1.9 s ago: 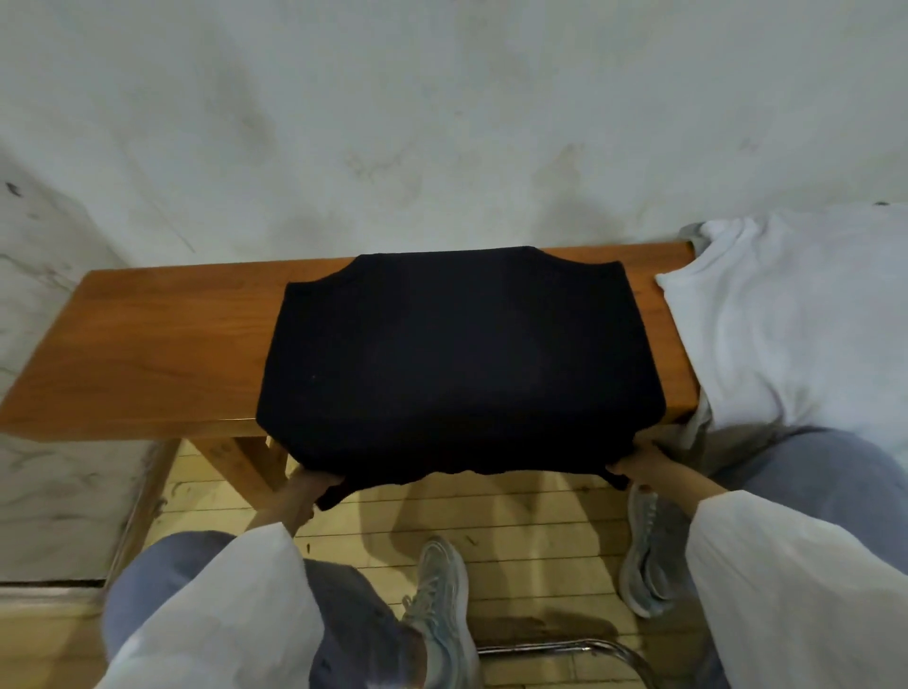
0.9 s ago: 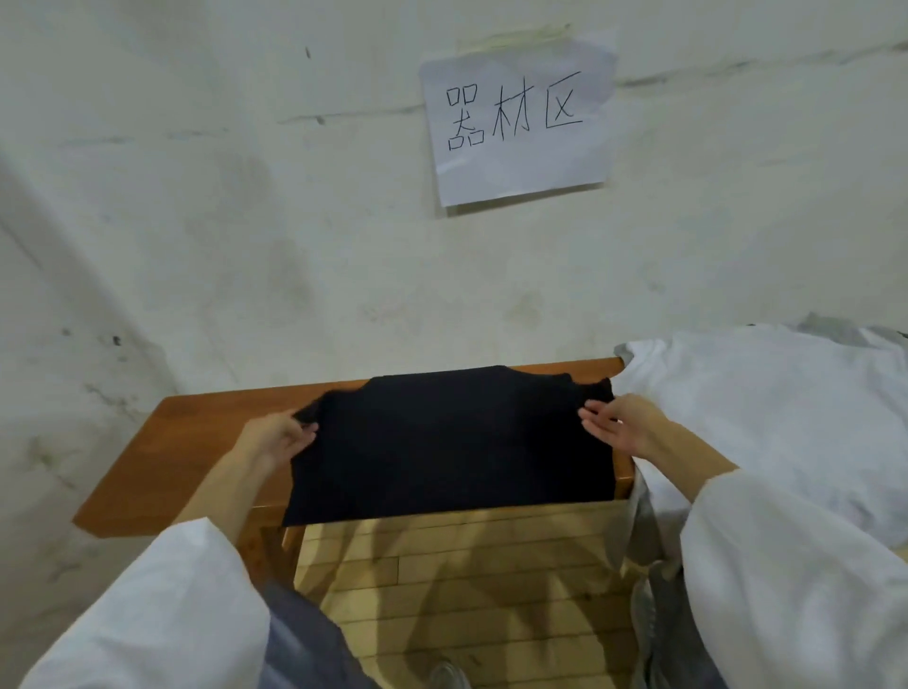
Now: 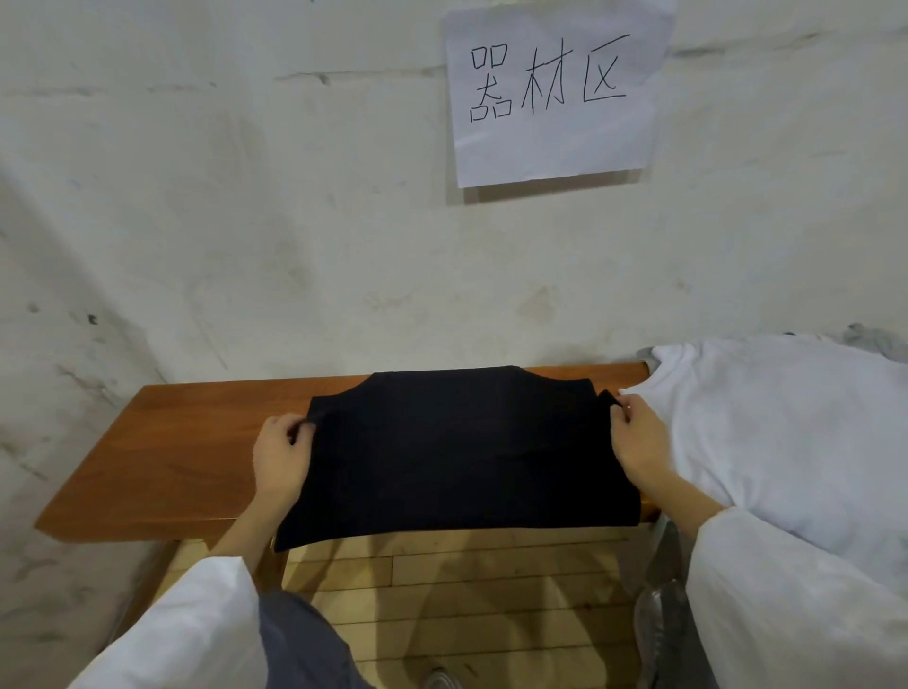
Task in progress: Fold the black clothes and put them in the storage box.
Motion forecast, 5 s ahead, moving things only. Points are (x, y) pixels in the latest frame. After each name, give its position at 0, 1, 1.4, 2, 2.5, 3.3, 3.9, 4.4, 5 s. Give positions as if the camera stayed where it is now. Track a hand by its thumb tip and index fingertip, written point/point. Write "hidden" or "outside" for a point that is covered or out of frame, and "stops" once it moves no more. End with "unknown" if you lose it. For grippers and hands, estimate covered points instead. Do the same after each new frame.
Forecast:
black tank top: (457, 455) (453, 436) (454, 437) (456, 437) (454, 449) (463, 458) (464, 492) (465, 497) (462, 424)
left hand: (305, 422)/(309, 419) (346, 431)/(318, 412) (295, 468)/(289, 487) (271, 456)/(261, 451) (340, 540)/(355, 498) (342, 571)/(354, 518) (288, 536)/(313, 533) (280, 520)/(296, 532) (408, 395)/(398, 378)
right hand: (619, 403)/(612, 408) (559, 420)/(576, 390) (609, 450)/(627, 445) (637, 439)/(648, 430) (574, 510)/(561, 488) (604, 492)/(588, 493) (649, 483)/(633, 502) (661, 482)/(648, 505) (512, 389)/(517, 364)

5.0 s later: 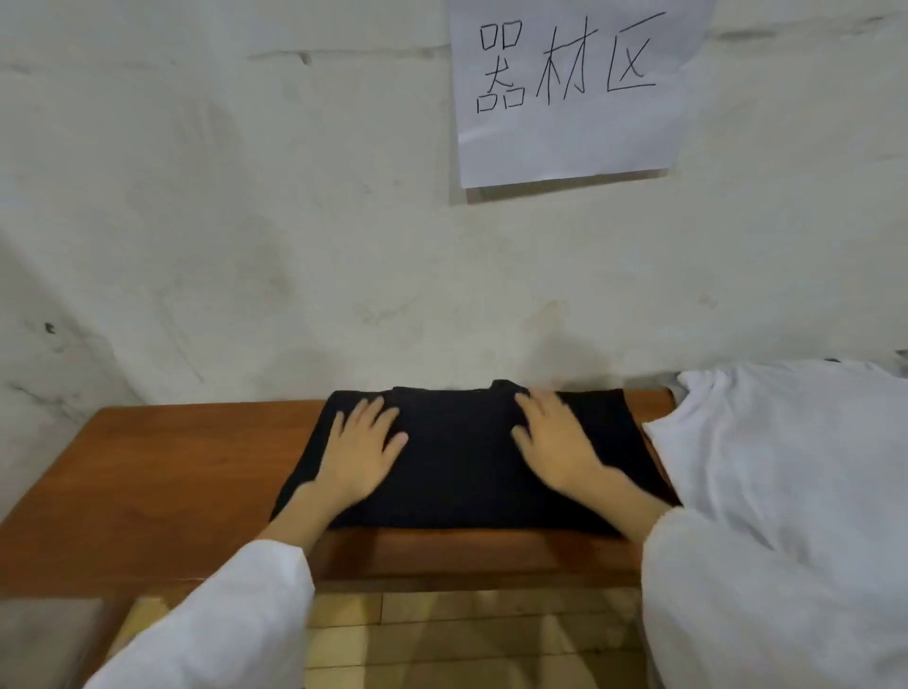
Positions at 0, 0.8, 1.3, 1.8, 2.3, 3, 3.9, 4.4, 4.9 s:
black tank top: (461, 460) (466, 497) (450, 473) (483, 512) (474, 512) (470, 533) (494, 404) (479, 488) (474, 487)
left hand: (399, 427)/(389, 404) (326, 443)/(329, 432) (375, 423)/(361, 399) (444, 506)/(436, 475) (465, 531)/(432, 506) (451, 571)/(444, 503) (437, 433)/(472, 402) (405, 429)/(394, 413) (405, 416)/(397, 409)
right hand: (519, 422)/(525, 392) (596, 417)/(604, 417) (517, 415)/(532, 392) (531, 483)/(530, 432) (497, 525)/(507, 455) (522, 570)/(519, 507) (574, 440)/(546, 411) (551, 426)/(544, 425) (538, 420)/(542, 417)

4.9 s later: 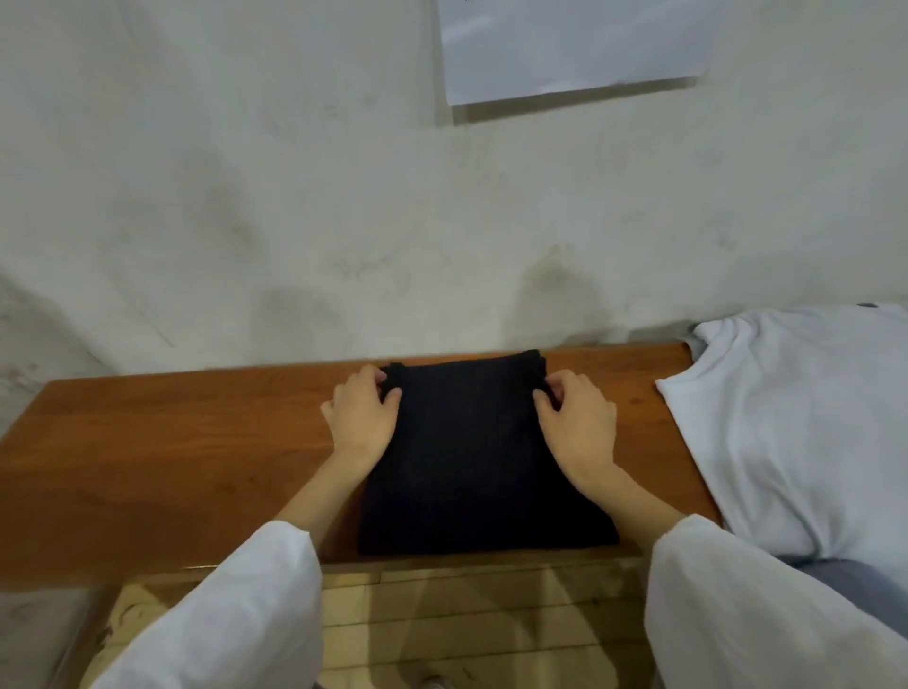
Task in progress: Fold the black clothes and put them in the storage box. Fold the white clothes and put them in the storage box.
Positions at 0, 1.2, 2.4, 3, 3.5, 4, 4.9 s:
black tank top: (471, 457) (477, 468) outside outside outside outside outside
left hand: (392, 382)/(383, 375) (407, 501)/(422, 453) outside outside outside outside outside
right hand: (541, 383)/(545, 379) (565, 478)/(551, 445) outside outside outside outside outside

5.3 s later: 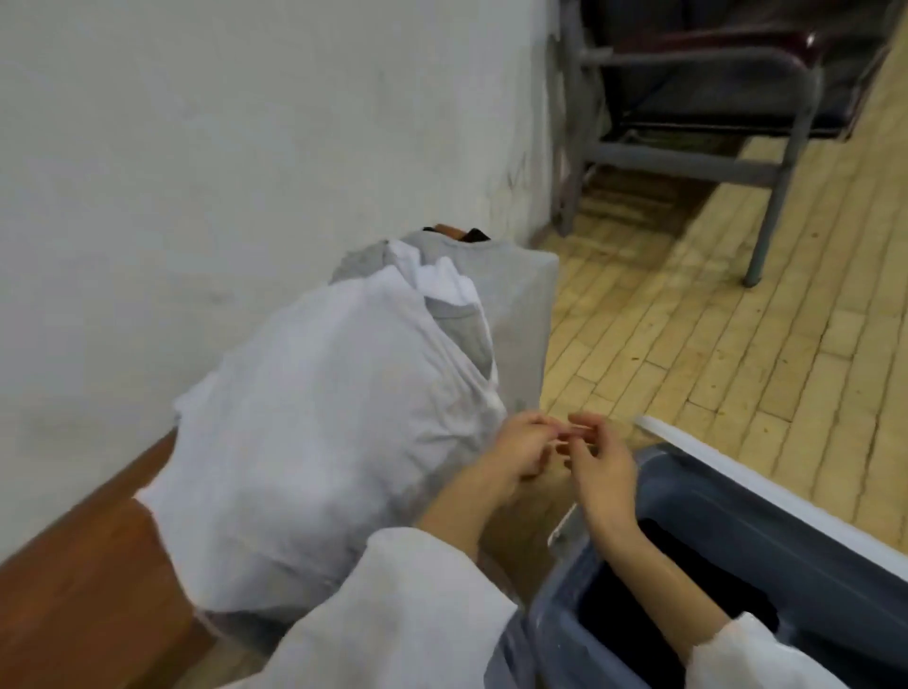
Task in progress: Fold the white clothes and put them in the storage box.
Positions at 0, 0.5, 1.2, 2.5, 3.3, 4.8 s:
white tank top: (319, 433) (407, 421) (435, 396) (245, 602) (231, 604) (255, 618)
left hand: (557, 435)/(568, 432) (143, 484)/(152, 469) (151, 462)/(196, 476) outside outside outside
right hand: (573, 439)/(563, 421) (301, 371)/(288, 369) (228, 441)/(225, 389) outside/(9, 573) (36, 593)/(70, 536) (289, 659)/(298, 673)

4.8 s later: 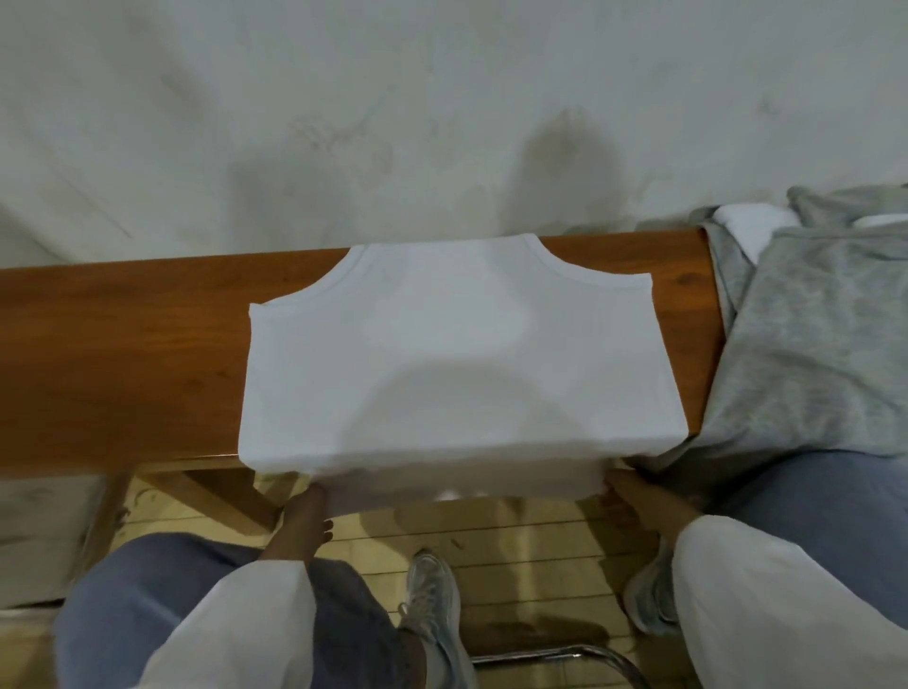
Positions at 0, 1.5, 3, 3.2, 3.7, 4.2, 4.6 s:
white tank top: (457, 376) (461, 418) (465, 370) (463, 374) (461, 364) (458, 372) (463, 385)
left hand: (329, 485)/(323, 499) (177, 395)/(196, 400) (258, 311)/(244, 309) (257, 308)/(260, 308) (292, 300)/(264, 276) (266, 433)/(264, 427) (267, 461)/(263, 463)
right hand: (600, 473)/(599, 487) (720, 354)/(726, 343) (652, 285)/(659, 297) (668, 276)/(667, 288) (630, 274)/(650, 257) (660, 365)/(673, 366) (688, 387)/(693, 389)

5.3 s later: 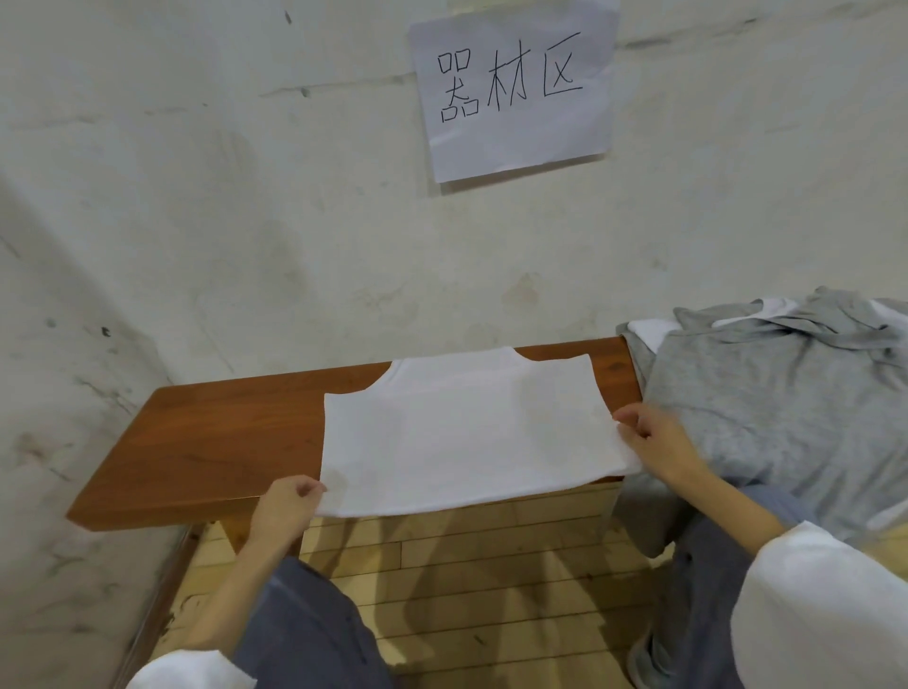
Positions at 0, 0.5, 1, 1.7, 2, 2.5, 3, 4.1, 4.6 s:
white tank top: (468, 433) (467, 431) (466, 431) (469, 448) (477, 449) (466, 410) (472, 437) (454, 420) (479, 425)
left hand: (320, 487)/(326, 490) (428, 544)/(442, 468) (355, 526)/(369, 482) (271, 463)/(288, 467) (277, 448)/(297, 454) (381, 367)/(374, 346) (395, 418)/(386, 406) (390, 383)/(373, 368) (446, 422)/(421, 399)
right hand: (618, 425)/(615, 418) (603, 531)/(567, 460) (610, 467)/(596, 449) (673, 419)/(676, 406) (678, 416)/(676, 401) (542, 350)/(551, 328) (539, 388)/(545, 375) (495, 361)/(516, 339) (507, 385)/(519, 354)

